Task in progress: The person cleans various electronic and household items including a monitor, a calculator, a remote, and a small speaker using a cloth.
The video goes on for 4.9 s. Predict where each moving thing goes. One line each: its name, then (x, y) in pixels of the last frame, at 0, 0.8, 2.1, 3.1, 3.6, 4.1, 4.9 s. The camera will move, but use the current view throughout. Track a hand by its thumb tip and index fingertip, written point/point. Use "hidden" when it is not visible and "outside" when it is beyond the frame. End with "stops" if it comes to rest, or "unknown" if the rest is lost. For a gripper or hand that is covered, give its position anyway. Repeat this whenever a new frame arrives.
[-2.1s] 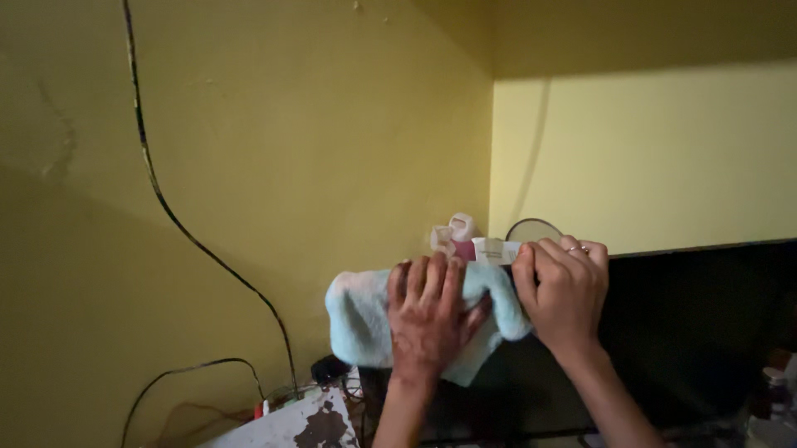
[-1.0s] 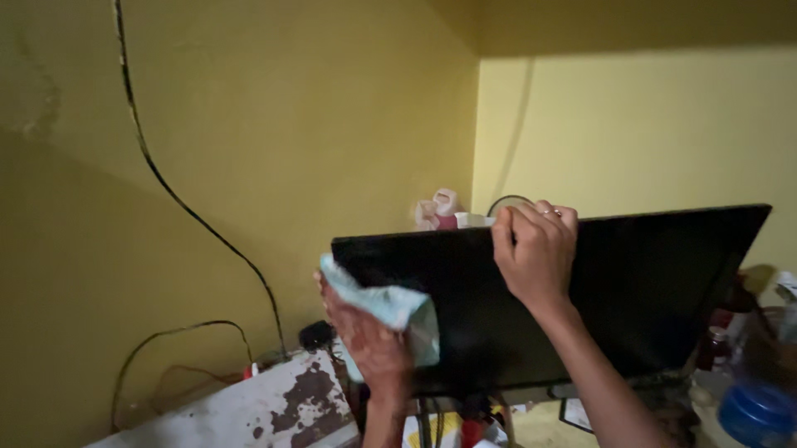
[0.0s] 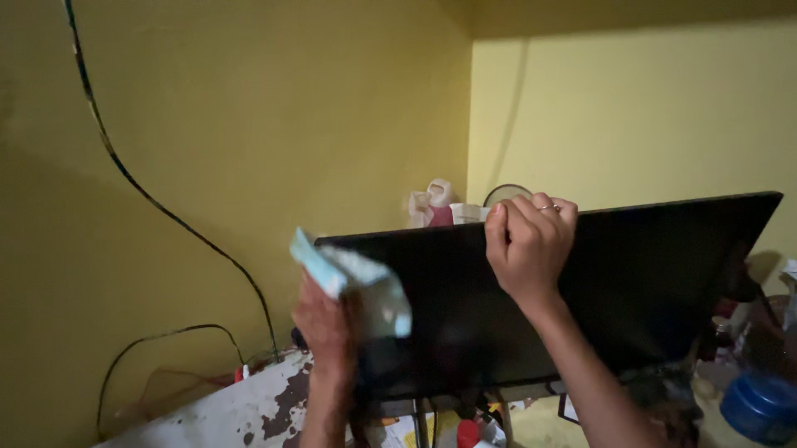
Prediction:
light blue cloth: (357, 283) (337, 287) (320, 307) (406, 420) (386, 425) outside outside
left hand: (342, 283)/(315, 265) (321, 286)/(315, 273) (419, 301)/(353, 287) (410, 447)/(409, 412) outside/(377, 429) outside outside
right hand: (497, 202)/(498, 218) (498, 206)/(498, 222) (505, 201)/(505, 221) (498, 235)/(497, 218) outside/(475, 417) outside/(507, 433) outside/(540, 446)

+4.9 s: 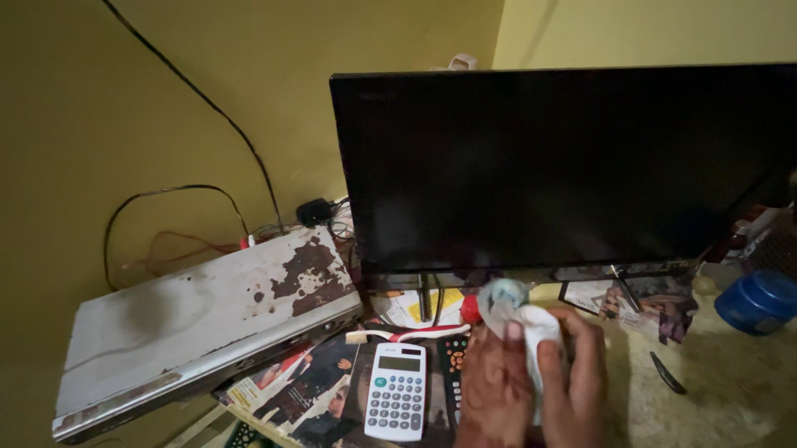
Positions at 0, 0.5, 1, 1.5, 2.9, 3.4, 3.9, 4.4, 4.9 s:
light blue cloth: (504, 309) (525, 303) (486, 325) (507, 360) (445, 345) (424, 335) (427, 359) (419, 361) (408, 365)
small white and blue cylindrical device: (542, 348) (554, 370) (540, 383) (525, 398) (469, 389) (430, 388) (459, 358) (449, 372) (435, 377)
left hand: (525, 343)/(510, 313) (524, 326)/(515, 315) (509, 347)/(496, 337) (485, 340)/(519, 349) (426, 345)/(443, 341) (386, 354)/(407, 344) (399, 345)/(446, 324) (384, 344)/(441, 332) (387, 386)/(418, 348)
right hand: (544, 340)/(549, 311) (571, 334)/(550, 324) (536, 334)/(532, 302) (564, 343)/(558, 294) (493, 366)/(498, 330) (441, 411)/(457, 345) (457, 392)/(477, 320) (454, 395)/(477, 327) (452, 393)/(479, 339)

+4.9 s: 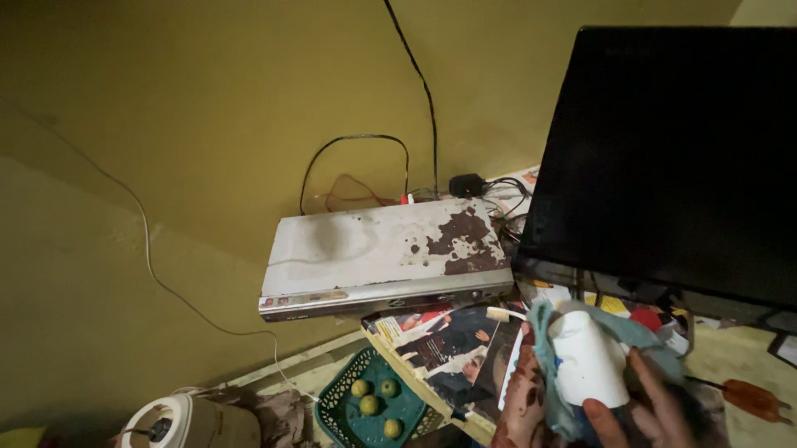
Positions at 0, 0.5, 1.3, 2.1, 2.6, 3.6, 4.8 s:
light blue cloth: (554, 348) (572, 356) (540, 348) (318, 349) (333, 340) (370, 319) (522, 336)
small white and blue cylindrical device: (588, 367) (602, 373) (585, 382) (385, 241) (294, 215) (299, 211) (299, 211)
left hand: (531, 360)/(566, 336) (556, 387)/(557, 350) (525, 384)/(520, 354) (322, 328)/(322, 331) (319, 321)/(283, 277) (381, 307)/(357, 284) (505, 320)/(498, 324)
right hand: (592, 394)/(635, 352) (609, 401)/(642, 352) (619, 391)/(634, 344) (386, 270)/(408, 210) (304, 241)/(308, 187) (395, 266)/(403, 213) (591, 391)/(624, 371)

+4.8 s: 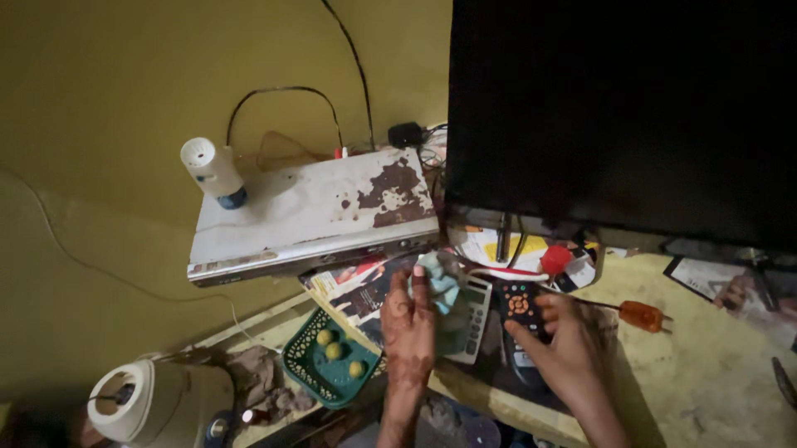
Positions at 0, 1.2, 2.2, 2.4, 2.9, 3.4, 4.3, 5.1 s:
light blue cloth: (437, 284) (480, 284) (426, 304) (417, 276) (411, 276) (425, 270) (455, 251) (400, 285)
black remote control: (523, 330) (493, 295) (482, 317) (465, 315) (455, 328) (468, 328) (443, 293) (433, 272)
left hand: (417, 271)/(418, 274) (478, 276)/(487, 259) (384, 293)/(413, 287) (391, 280)/(399, 264) (416, 285)/(421, 257) (421, 276)/(424, 262) (413, 281)/(442, 272) (398, 280)/(401, 262)
right hand: (507, 327)/(540, 305) (507, 309)/(511, 275) (514, 320)/(486, 300) (497, 320)/(483, 295) (482, 307)/(451, 298) (485, 307)/(465, 305) (448, 327)/(450, 280) (426, 300)/(427, 258)

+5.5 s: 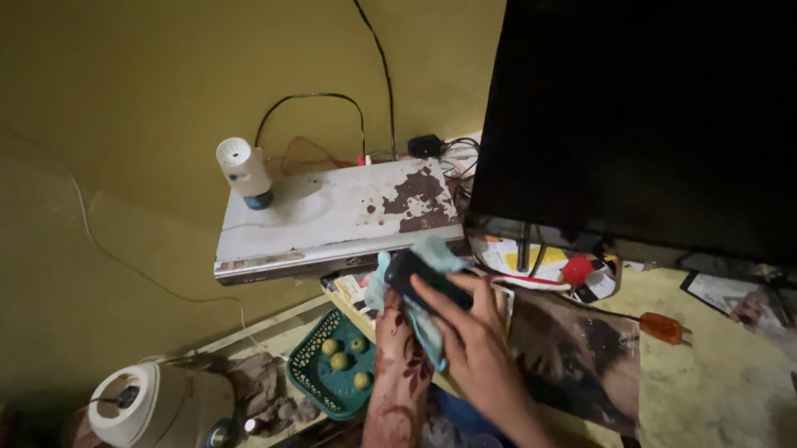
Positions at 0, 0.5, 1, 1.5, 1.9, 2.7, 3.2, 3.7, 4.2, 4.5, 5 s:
light blue cloth: (417, 292) (389, 261) (393, 272) (510, 285) (520, 286) (381, 271) (248, 265) (242, 257) (245, 258) (302, 260) (410, 284)
black remote control: (430, 284) (426, 272) (446, 296) (499, 248) (531, 261) (456, 231) (318, 214) (297, 204) stops
left hand: (399, 296)/(417, 287) (388, 262)/(394, 248) (400, 261)/(407, 257) (489, 301)/(474, 260) (499, 291)/(500, 261) (390, 291)/(381, 259) (265, 262)/(256, 256) (252, 252)/(244, 251) (261, 254)/(252, 248) (316, 268)/(305, 254) (416, 297)/(410, 274)
right hand: (436, 320)/(415, 278) (429, 289)/(429, 240) (457, 294)/(443, 260) (533, 270)/(515, 248) (548, 264)/(548, 231) (487, 234)/(467, 224) (323, 214)/(330, 206) (296, 205)/(317, 193) (296, 202)/(312, 200) (377, 232)/(383, 224) (507, 301)/(512, 298)

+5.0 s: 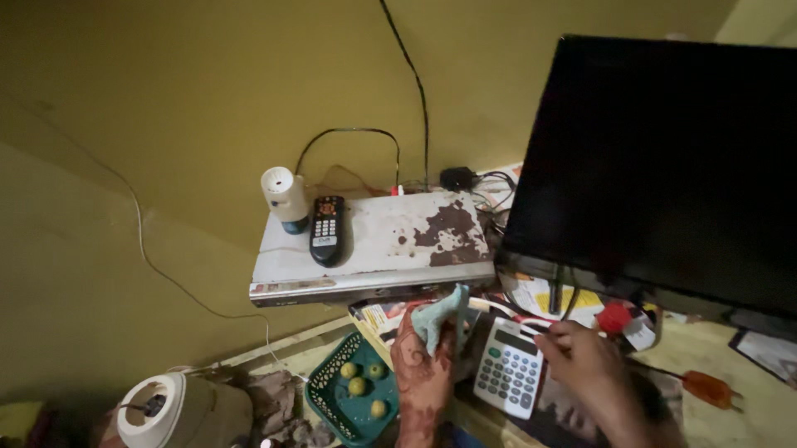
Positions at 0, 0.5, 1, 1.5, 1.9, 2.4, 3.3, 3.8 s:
light blue cloth: (442, 317) (468, 328) (482, 312) (489, 304) (481, 352) (469, 350) (532, 323) (516, 324)
white calculator with red back: (511, 367) (511, 359) (516, 358) (523, 356) (554, 348) (568, 352) (581, 342) (559, 336)
left hand: (447, 331)/(443, 307) (468, 352)/(461, 317) (484, 313)/(507, 316) (459, 351)/(475, 321) (446, 320)/(470, 309) (444, 338)/(435, 326) (557, 354)/(556, 350) (539, 343)/(543, 338)
right hand: (539, 339)/(544, 335) (511, 323)/(516, 314) (521, 341)/(517, 308) (483, 368)/(475, 324) (538, 330)/(523, 305) (590, 328)/(540, 311) (591, 339)/(584, 315) (577, 339)/(564, 323)

